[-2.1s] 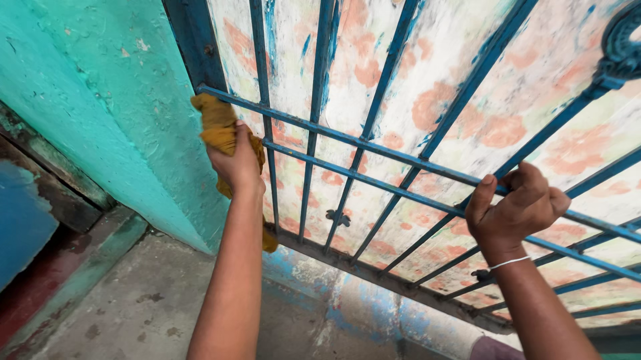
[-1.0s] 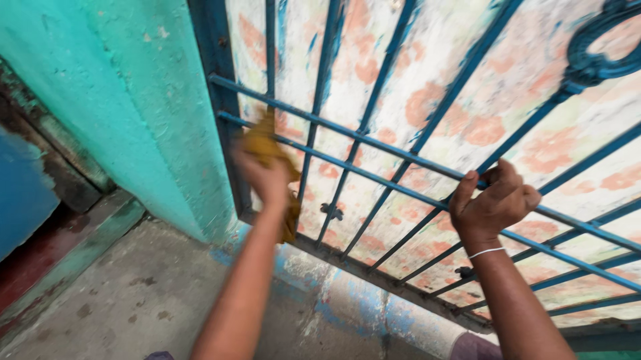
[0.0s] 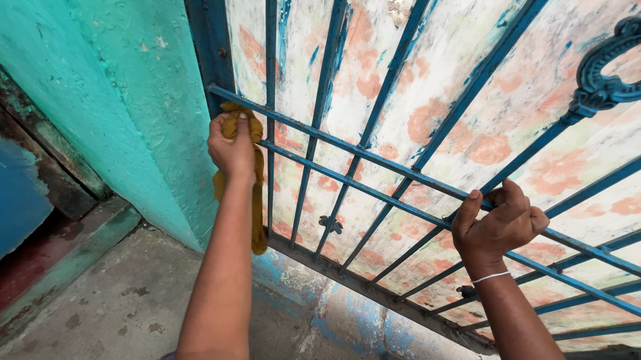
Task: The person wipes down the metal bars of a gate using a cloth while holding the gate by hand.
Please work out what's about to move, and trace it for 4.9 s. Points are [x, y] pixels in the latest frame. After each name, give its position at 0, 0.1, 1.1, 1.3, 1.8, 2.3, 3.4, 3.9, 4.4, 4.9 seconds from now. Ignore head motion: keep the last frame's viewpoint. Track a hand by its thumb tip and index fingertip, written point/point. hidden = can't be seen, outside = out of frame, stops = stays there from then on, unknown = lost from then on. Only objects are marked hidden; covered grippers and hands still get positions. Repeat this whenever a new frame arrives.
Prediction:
mustard yellow cloth: [246, 145] [250, 151] [321, 188] [355, 216] [281, 161] [313, 207] [365, 236] [385, 237] [446, 287] [496, 258]
left hand: [242, 116]/[231, 117] [239, 114]/[232, 115] [337, 179]/[334, 184] [360, 190]/[349, 186] [299, 152]/[273, 142] [350, 192]/[327, 175] [438, 248]/[424, 224] [384, 219]/[374, 192] [413, 224]/[409, 213] [383, 234]/[383, 191]
right hand: [478, 192]/[504, 183] [477, 192]/[503, 182] [481, 188]/[504, 179] [480, 190]/[504, 180] [484, 188]/[508, 179] [481, 187]/[507, 178] [478, 189]/[503, 179] [453, 227]/[485, 218] [459, 278]/[495, 251] [459, 232]/[463, 218]

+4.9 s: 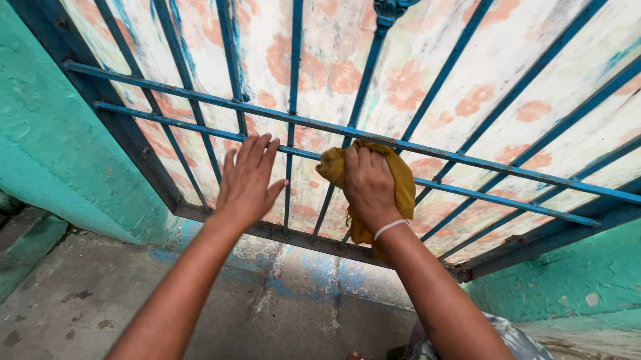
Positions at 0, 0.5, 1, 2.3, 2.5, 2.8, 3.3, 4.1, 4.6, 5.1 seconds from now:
mustard yellow cloth: [386, 180] [358, 194] [406, 199] [525, 231] [453, 216] [516, 261] [503, 243] [504, 244] [497, 246] [500, 240]
left hand: [285, 182]/[274, 140] [297, 163]/[281, 152] [292, 170]/[281, 153] [293, 170]/[280, 153] [290, 170]/[277, 153] stops
right hand: [353, 164]/[351, 150] [353, 193]/[355, 170] [398, 198]/[401, 175] [481, 218]/[510, 202] [435, 220]/[453, 197] [538, 248]/[575, 219] [533, 229]/[566, 221] [567, 232]/[565, 220] [557, 229]/[559, 217] [541, 221]/[546, 211]

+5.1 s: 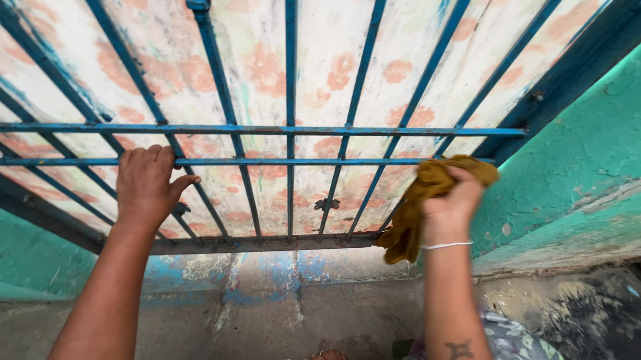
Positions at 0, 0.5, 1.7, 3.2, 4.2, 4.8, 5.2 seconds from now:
mustard yellow cloth: [423, 195] [399, 196] [378, 196] [416, 166] [406, 188] [409, 179] [393, 188]
right hand: [452, 168]/[455, 157] [436, 171]/[434, 156] [397, 175]/[404, 160] [390, 148]/[433, 120] [379, 178]/[405, 155] [394, 147]/[403, 142] [390, 175]/[406, 155]

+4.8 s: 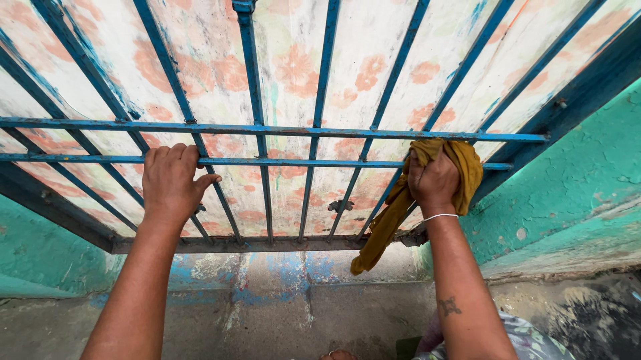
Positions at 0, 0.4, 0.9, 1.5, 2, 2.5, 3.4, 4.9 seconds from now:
mustard yellow cloth: [426, 180] [410, 189] [384, 202] [376, 190] [367, 202] [340, 189] [330, 209] [259, 205]
right hand: [412, 148]/[421, 143] [407, 175]/[423, 157] [365, 209]/[371, 169] [365, 178]/[374, 146] [356, 210]/[374, 168] [327, 180]/[325, 148] [312, 221]/[318, 178] [249, 219]/[228, 187]

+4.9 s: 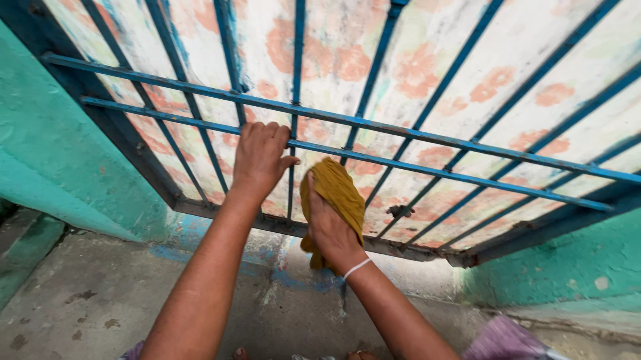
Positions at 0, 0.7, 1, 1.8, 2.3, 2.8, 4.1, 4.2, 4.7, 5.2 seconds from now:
mustard yellow cloth: [335, 198] [310, 193] [317, 183] [298, 193] [321, 183] [355, 197] [335, 194] [346, 199] [362, 198] [358, 201]
left hand: [296, 162]/[287, 139] [286, 160]/[285, 136] [286, 161]/[285, 138] [277, 149]/[284, 138] [286, 162]/[284, 140] stops
right hand: [319, 210]/[313, 175] [295, 165]/[308, 145] [308, 174]/[302, 135] [298, 155]/[304, 139] [317, 179]/[303, 145] [326, 193]/[346, 152] [347, 161]/[353, 146] [364, 168]/[362, 144] [349, 187]/[360, 157] [358, 166]/[364, 147]

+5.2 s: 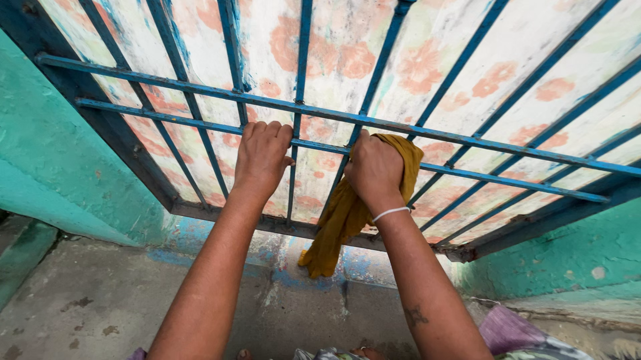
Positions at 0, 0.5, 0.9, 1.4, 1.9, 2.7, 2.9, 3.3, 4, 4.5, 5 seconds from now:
mustard yellow cloth: [361, 195] [366, 202] [285, 226] [82, 152] [94, 99] [206, 144] [231, 137] [104, 109] [129, 105] [108, 111] [185, 129]
left hand: [288, 161]/[288, 136] [301, 186]/[287, 141] [267, 235]/[260, 215] [15, 145]/[47, 115] [81, 88]/[88, 85] [232, 125]/[205, 121] [225, 134]/[213, 124] [101, 104]/[50, 86] [140, 102]/[104, 92] [108, 114]/[70, 97] [200, 126]/[188, 120]
right hand: [359, 160]/[365, 142] [365, 193]/[362, 154] [288, 200]/[289, 175] [312, 190]/[302, 158] [375, 153]/[403, 116] [365, 162]/[408, 115] [377, 163]/[404, 118] [372, 166]/[402, 116] [364, 169]/[403, 119] [369, 168]/[396, 114] [362, 164]/[398, 114]

